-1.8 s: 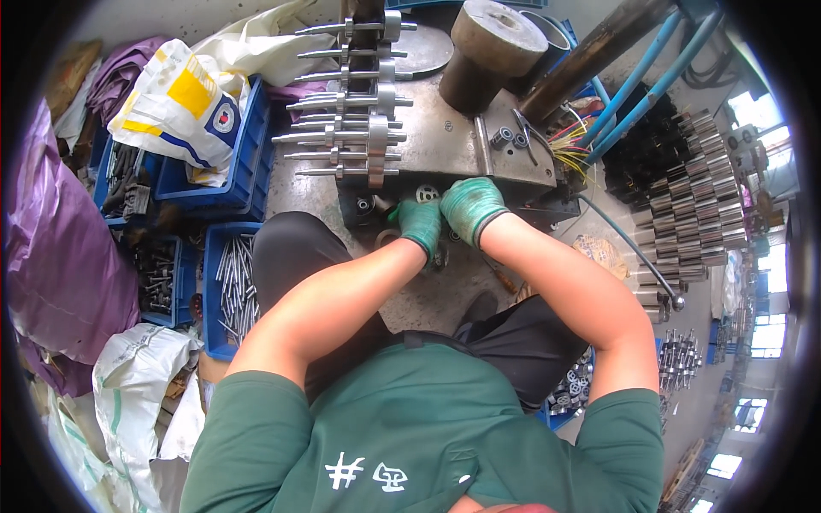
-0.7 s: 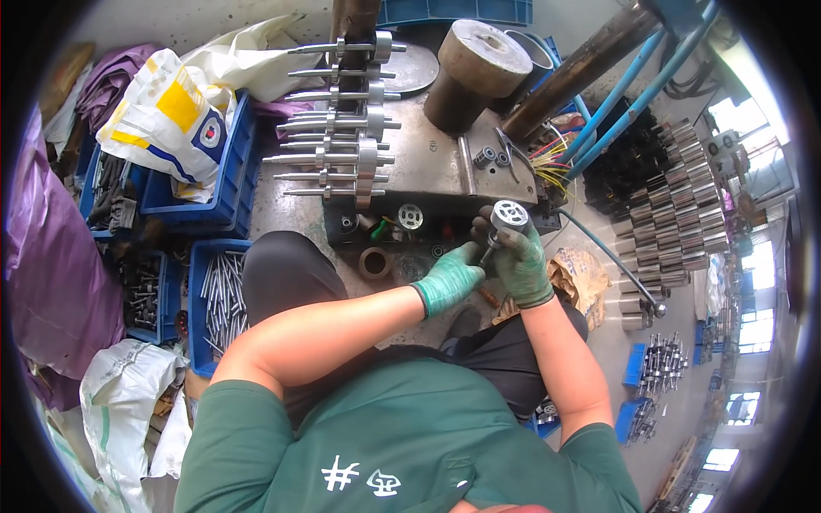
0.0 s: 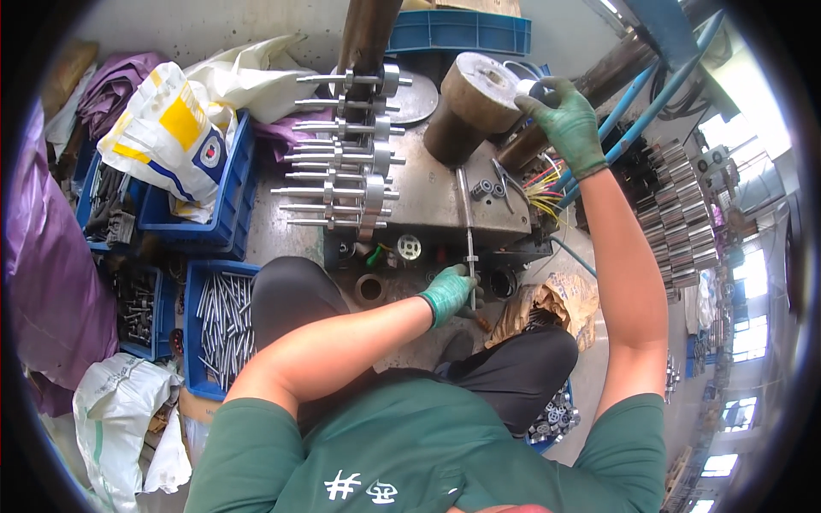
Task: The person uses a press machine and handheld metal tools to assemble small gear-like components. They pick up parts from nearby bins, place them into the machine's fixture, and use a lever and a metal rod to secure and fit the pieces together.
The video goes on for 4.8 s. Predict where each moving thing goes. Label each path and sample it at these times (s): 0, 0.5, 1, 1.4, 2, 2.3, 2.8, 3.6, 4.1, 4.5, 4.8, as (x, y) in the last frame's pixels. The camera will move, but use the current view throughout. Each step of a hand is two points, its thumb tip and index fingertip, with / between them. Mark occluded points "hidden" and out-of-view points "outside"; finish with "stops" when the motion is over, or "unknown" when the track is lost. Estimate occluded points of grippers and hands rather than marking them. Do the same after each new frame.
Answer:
round slotted metal rotor: (527, 94) (491, 72) (503, 78) stops
long steel sleeve tube: (464, 199) (461, 199) (457, 196) (427, 167) outside outside outside outside (502, 0) stops
slim steel shaft: (472, 267) (469, 257) (459, 259) (467, 182) (472, 47) (481, 52) (487, 48) (498, 43) (499, 48) (502, 49) (495, 54)
blue press lever with ball knob: (577, 260) (577, 260) (577, 260) (609, 283) (631, 244) (629, 247) (595, 278) (581, 290) (590, 280) (622, 241) (597, 274)
left hand: (476, 281)/(479, 278) (473, 261)/(475, 257) (466, 262)/(462, 256) (470, 206)/(468, 168) (477, 32)/(472, 15) (491, 37)/(491, 21) (492, 50)/(485, 45) (507, 53)/(498, 51) (508, 55)/(504, 54) (512, 57)/(510, 52) (508, 32)/(504, 45)
right hand: (519, 100)/(536, 88) (489, 77)/(501, 65) (607, 220)/(599, 208) (621, 311)/(626, 290) (665, 189)/(668, 185) (667, 208)/(665, 201) (611, 322)/(609, 305) (588, 347)/(589, 348) (608, 330)/(610, 319) (672, 208)/(676, 200) (625, 309)/(629, 294)

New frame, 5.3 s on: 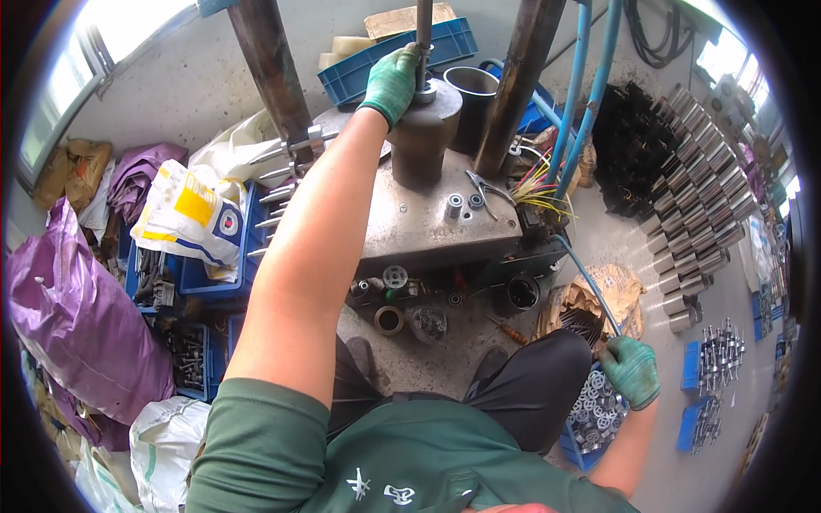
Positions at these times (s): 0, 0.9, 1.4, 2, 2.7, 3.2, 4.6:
round slotted metal rotor: (425, 94) (425, 94) (425, 94) (425, 94) (447, 220) (455, 283) hidden
long steel sleeve tube: (425, 21) (424, 28) (424, 29) (422, 25) (474, 94) (434, 217) (437, 216)
slim steel shaft: (422, 72) (423, 76) (423, 77) hidden hidden (450, 274) hidden
blue press lever with ball knob: (591, 285) (594, 274) (597, 276) (618, 234) (619, 210) (620, 236) (612, 272)
left hand: (410, 43)/(428, 56) (415, 58)/(425, 62) (414, 60)/(426, 65) (425, 59)/(426, 58) (456, 110)/(457, 85) (446, 243)/(459, 256) (266, 179)/(281, 173)
right hand: (604, 354)/(609, 355) (622, 335)/(619, 328) (622, 337)/(617, 329) (678, 183)/(678, 167) (635, 130)/(664, 108) (652, 187)/(657, 187) (482, 288)/(474, 275)

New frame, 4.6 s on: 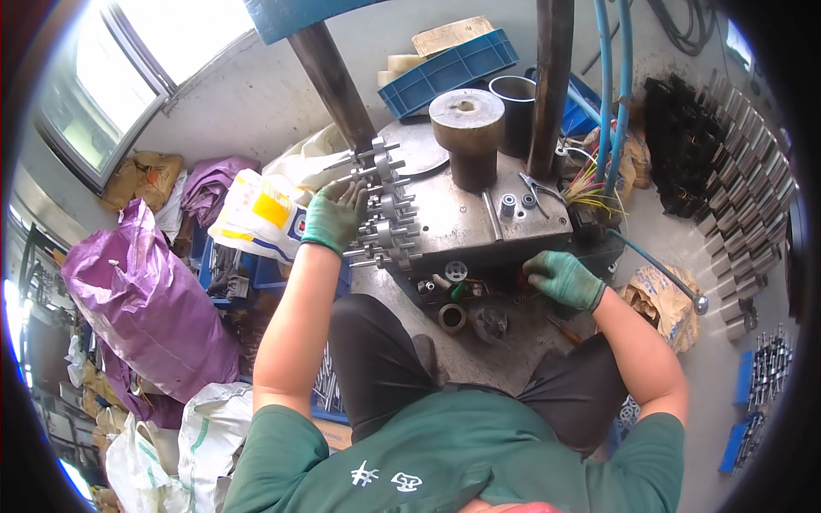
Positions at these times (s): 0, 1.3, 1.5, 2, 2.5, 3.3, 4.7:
slim steel shaft: hidden hidden hidden (290, 363) (364, 335) (544, 250) (520, 256)
left hand: (337, 184)/(351, 179) (354, 376)/(347, 372) (348, 379)/(349, 375) (296, 358)/(292, 360) (485, 219)/(470, 209) (518, 296)/(518, 287) (519, 292)/(522, 277)
right hand: (534, 280)/(527, 269) (542, 203)/(541, 191) (556, 202)/(555, 190) (562, 235)/(553, 217) (576, 248)/(584, 239) (323, 300)/(315, 286) (516, 255)/(505, 251)

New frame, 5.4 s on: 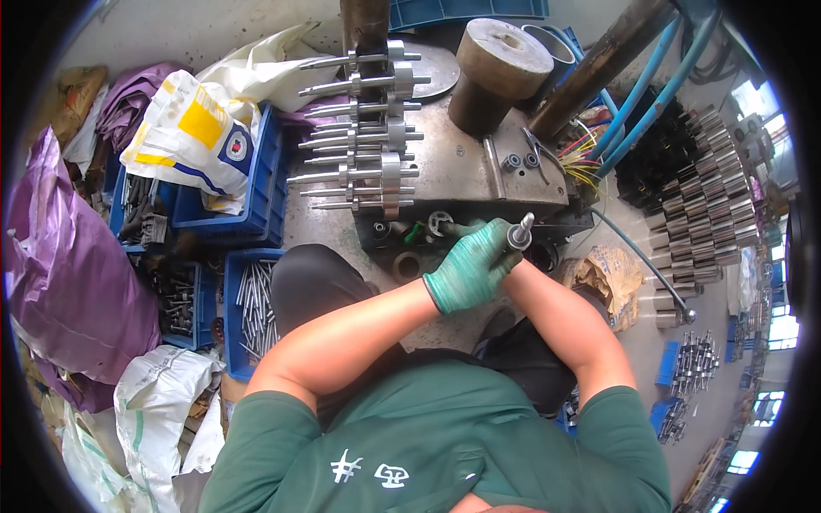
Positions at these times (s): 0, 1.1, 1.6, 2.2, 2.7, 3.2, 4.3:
round slotted metal rotor: (440, 224) (531, 57) (519, 36) (526, 38) stops
long steel sleeve tube: (494, 168) (496, 170) (492, 170) (521, 155) (443, 41) outside outside
slim steel shaft: (522, 231) (507, 238) (503, 225) (511, 208) (517, 114) (485, 5) (503, 1)
blue press lever with ball knob: (644, 260) (644, 260) (644, 260) (644, 260) (641, 252) (667, 218) (642, 251)
left hand: (516, 255)/(523, 238) (519, 244)/(518, 245) (508, 224)/(505, 221) (511, 230)/(507, 210) (523, 121)/(510, 77) outside (512, 13)/outside
right hand: (526, 180)/(533, 172) (546, 74)/(540, 54) (522, 47)/(518, 39) (665, 182)/(663, 164) (675, 278)/(678, 266) (705, 167)/(718, 157) (652, 292)/(653, 272)

